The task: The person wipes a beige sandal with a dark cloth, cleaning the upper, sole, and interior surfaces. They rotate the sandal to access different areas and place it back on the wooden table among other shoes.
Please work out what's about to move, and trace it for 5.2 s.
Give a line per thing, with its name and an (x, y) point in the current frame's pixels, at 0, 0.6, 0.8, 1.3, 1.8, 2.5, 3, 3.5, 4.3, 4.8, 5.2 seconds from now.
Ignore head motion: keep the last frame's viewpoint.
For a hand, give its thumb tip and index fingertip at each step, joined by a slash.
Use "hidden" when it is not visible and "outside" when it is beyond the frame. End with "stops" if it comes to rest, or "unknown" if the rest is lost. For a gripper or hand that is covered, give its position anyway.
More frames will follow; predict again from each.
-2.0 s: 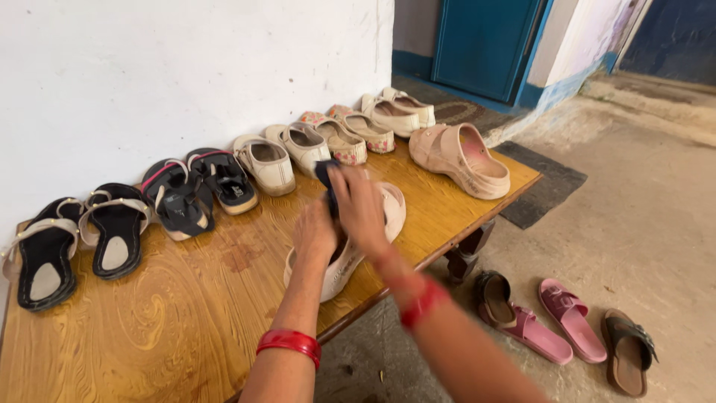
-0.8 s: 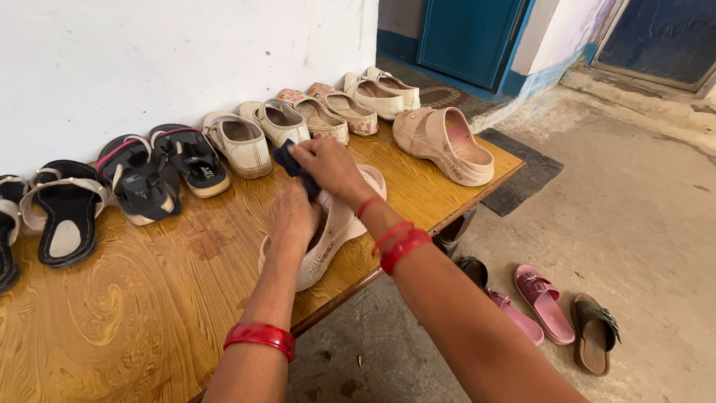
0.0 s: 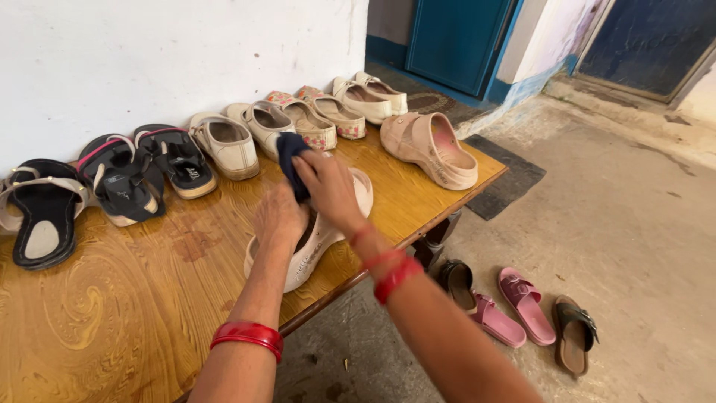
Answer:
beige platform sandal: (313, 231) (314, 233) (309, 233) (313, 232) (318, 234) (316, 236) (316, 235) (310, 238) (305, 244) (308, 232) (307, 221)
dark navy cloth: (292, 160) (285, 163) (315, 175) (297, 163) (293, 161) (293, 165) (288, 164) (320, 183) (311, 181) (331, 196) (371, 191)
left hand: (303, 204)/(293, 190) (302, 203)/(292, 192) (296, 197)/(294, 187) (303, 207)/(296, 189) (303, 200)/(297, 194) (306, 204)/(297, 191) (304, 204)/(293, 198) (302, 198)/(300, 190) (285, 201)/(274, 196) (282, 166)/(296, 170) (277, 170)/(300, 170)
right hand: (297, 164)/(301, 166) (286, 165)/(294, 168) (313, 193)/(317, 189) (303, 162)/(307, 163) (300, 163)/(304, 163) (299, 166)/(301, 162) (297, 170)/(298, 164) (320, 203)/(323, 193) (321, 194)/(320, 180) (340, 216)/(344, 202) (389, 174)/(389, 158)

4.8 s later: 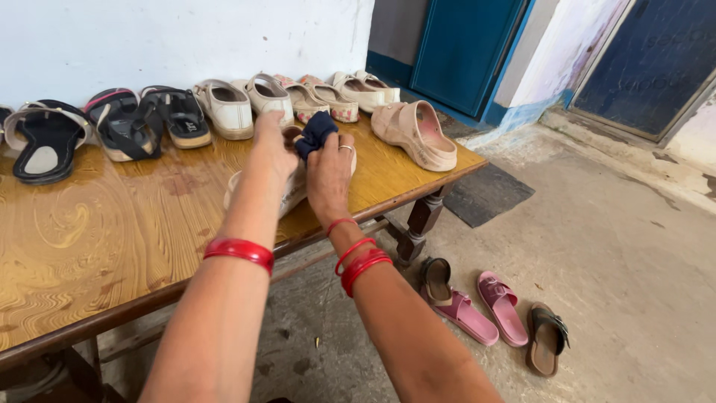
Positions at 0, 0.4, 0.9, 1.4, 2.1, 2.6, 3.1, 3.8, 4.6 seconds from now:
beige platform sandal: (293, 179) (293, 166) (322, 140) (334, 97) (308, 107) (349, 123) (366, 124) (340, 142) (311, 128)
dark navy cloth: (314, 133) (350, 134) (405, 84) (335, 53) (324, 73) (385, 69) (409, 73) (379, 78) (327, 108)
left hand: (275, 113)/(288, 121) (271, 114)/(291, 118) (315, 107)/(325, 114) (326, 34)/(349, 81) (303, 36)/(308, 84) (355, 50)/(349, 93) (383, 75)/(368, 114) (350, 62)/(352, 101) (282, 40)/(294, 87)
right hand: (320, 152)/(325, 141) (366, 118)/(368, 106) (441, 64)/(415, 58) (345, 63)/(350, 60) (321, 67)/(329, 69) (375, 47)/(387, 55) (425, 38)/(408, 66) (395, 42)/(387, 68) (325, 79)/(331, 92)

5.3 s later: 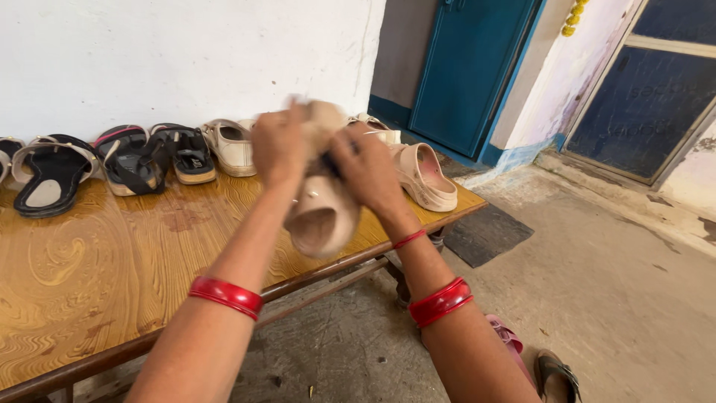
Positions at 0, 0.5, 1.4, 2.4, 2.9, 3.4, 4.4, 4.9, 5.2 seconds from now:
beige platform sandal: (320, 181) (342, 195) (331, 173) (292, 174) (324, 178) (361, 206) (377, 196) (386, 191) (394, 167)
dark navy cloth: (333, 161) (383, 133) (350, 148) (321, 171) (342, 159) (430, 130) (466, 140) (420, 120) (448, 113)
left hand: (301, 101)/(308, 135) (356, 110)/(344, 151) (327, 97)/(324, 136) (275, 106)/(282, 125) (313, 97)/(315, 126) (390, 130)/(377, 160) (407, 139)/(383, 162) (411, 173)/(397, 123) (397, 169)/(389, 115)
right hand: (335, 134)/(339, 141) (390, 108)/(388, 121) (361, 112)/(361, 122) (320, 146)/(328, 163) (351, 131)/(350, 144) (437, 100)/(432, 123) (487, 98)/(468, 115) (442, 74)/(441, 96) (476, 52)/(464, 71)

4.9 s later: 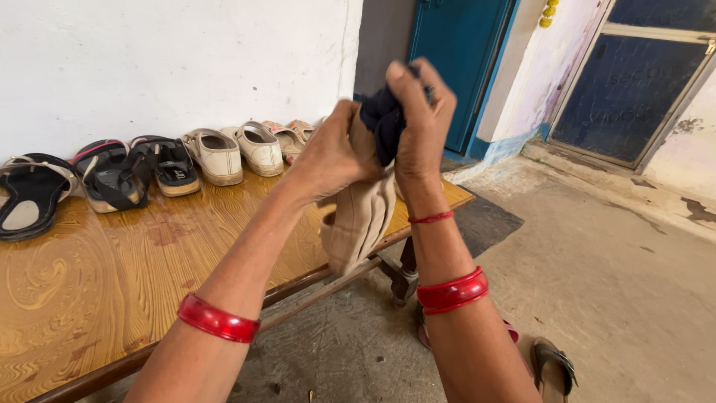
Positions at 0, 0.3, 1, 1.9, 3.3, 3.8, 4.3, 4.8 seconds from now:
beige platform sandal: (362, 190) (368, 166) (344, 172) (341, 171) (342, 169) (333, 168) (332, 172) (312, 165)
dark navy cloth: (387, 118) (417, 109) (381, 169) (381, 177) (374, 183) (353, 131) (363, 194) (348, 194)
left hand: (385, 171)/(369, 121) (371, 168)/(360, 114) (337, 158)/(333, 134) (329, 155)/(326, 138) (335, 146)/(326, 132) (347, 109)/(327, 132) (326, 110)/(309, 136) (292, 102)/(284, 129)
right hand: (405, 69)/(407, 92) (439, 46)/(430, 65) (376, 132)/(377, 141) (385, 148)/(379, 156) (391, 154)/(384, 167) (374, 119)/(363, 122) (388, 160)/(378, 169) (363, 163)/(360, 167)

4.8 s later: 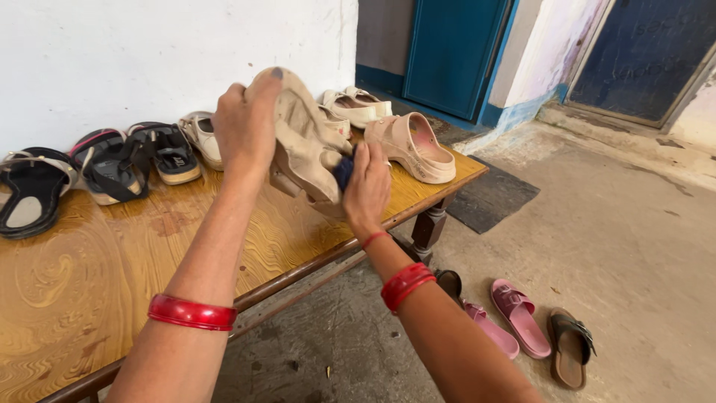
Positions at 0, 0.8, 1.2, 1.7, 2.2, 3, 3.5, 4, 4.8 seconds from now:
beige platform sandal: (304, 143) (329, 149) (333, 150) (315, 138) (327, 144) (323, 143) (310, 141) (321, 144) (330, 144)
dark navy cloth: (346, 172) (368, 196) (367, 97) (354, 167) (355, 164) (350, 144) (330, 135) (341, 145) (364, 130)
left hand: (276, 74)/(271, 105) (316, 82)/(302, 108) (333, 78)/(316, 97) (291, 61)/(284, 96) (299, 76)/(299, 114) (295, 73)/(299, 110) (279, 74)/(283, 113) (303, 80)/(300, 109) (313, 81)/(309, 112)
right hand: (360, 139)/(357, 142) (367, 168)/(376, 162) (357, 101)/(362, 100) (369, 132)/(370, 136) (369, 141)/(371, 141) (359, 120)/(366, 108) (325, 142)/(316, 123) (332, 126)/(335, 113) (351, 104)/(354, 99)

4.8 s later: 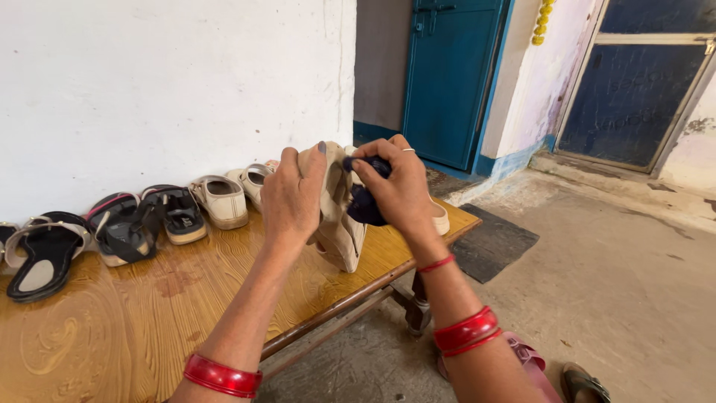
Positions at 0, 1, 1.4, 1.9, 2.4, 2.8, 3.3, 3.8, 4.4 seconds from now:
beige platform sandal: (336, 206) (327, 205) (325, 204) (356, 230) (335, 231) (346, 238) stops
dark navy cloth: (367, 193) (340, 203) (336, 206) (327, 182) (408, 236) (344, 219) (344, 209) (398, 197) (343, 215)
left hand: (319, 152)/(315, 177) (311, 152)/(311, 173) (308, 155)/(306, 176) (317, 186)/(314, 185) (297, 244)/(296, 218) (306, 259)/(307, 229) (304, 261)/(309, 237) (307, 263)/(307, 244) (309, 259)/(312, 239)
right hand: (354, 170)/(357, 165) (334, 177)/(337, 173) (328, 180)/(330, 174) (333, 174)/(343, 166) (418, 213)/(418, 212) (355, 241)/(344, 212) (355, 220)/(338, 203) (403, 199)/(388, 188) (343, 216)/(337, 210)

